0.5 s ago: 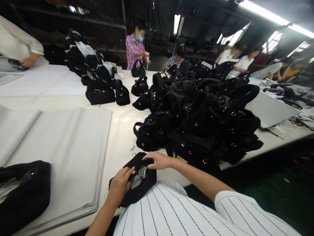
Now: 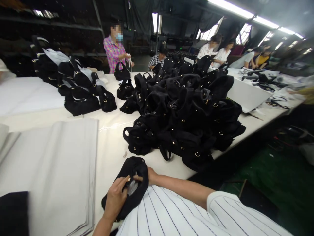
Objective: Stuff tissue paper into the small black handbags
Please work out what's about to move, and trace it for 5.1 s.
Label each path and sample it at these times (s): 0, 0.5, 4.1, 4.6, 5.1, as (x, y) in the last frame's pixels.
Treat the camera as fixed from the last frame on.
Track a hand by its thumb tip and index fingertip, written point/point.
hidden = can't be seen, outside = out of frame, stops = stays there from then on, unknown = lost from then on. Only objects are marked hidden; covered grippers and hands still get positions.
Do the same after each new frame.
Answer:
small black handbag with gold rings: (129, 186) (111, 186) (109, 104) (112, 108) (112, 108)
right hand: (134, 180)/(135, 173) (118, 173)/(112, 170) (109, 112)/(120, 109) unknown

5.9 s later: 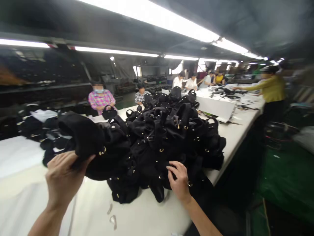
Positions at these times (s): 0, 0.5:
small black handbag with gold rings: (96, 149) outside
left hand: (92, 156)/(87, 153) outside
right hand: (170, 171)/(165, 169) outside/(119, 220)

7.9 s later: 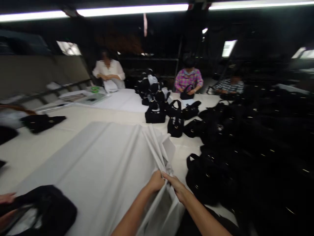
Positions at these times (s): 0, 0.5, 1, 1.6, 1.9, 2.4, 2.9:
small black handbag with gold rings: (206, 224) (206, 224) (206, 224) (206, 224) (206, 224) (206, 224) outside
white tissue paper sheet: (162, 176) (157, 166) (162, 175) (172, 195) (193, 195) (240, 230) (258, 188)
left hand: (172, 182)/(174, 177) (162, 190)/(158, 174) unknown
right hand: (162, 174)/(160, 177) (165, 171)/(160, 172) (159, 192)/(163, 173) (198, 190)/(188, 184) (227, 195)/(219, 187) outside/(211, 190) (253, 200)/(241, 169)

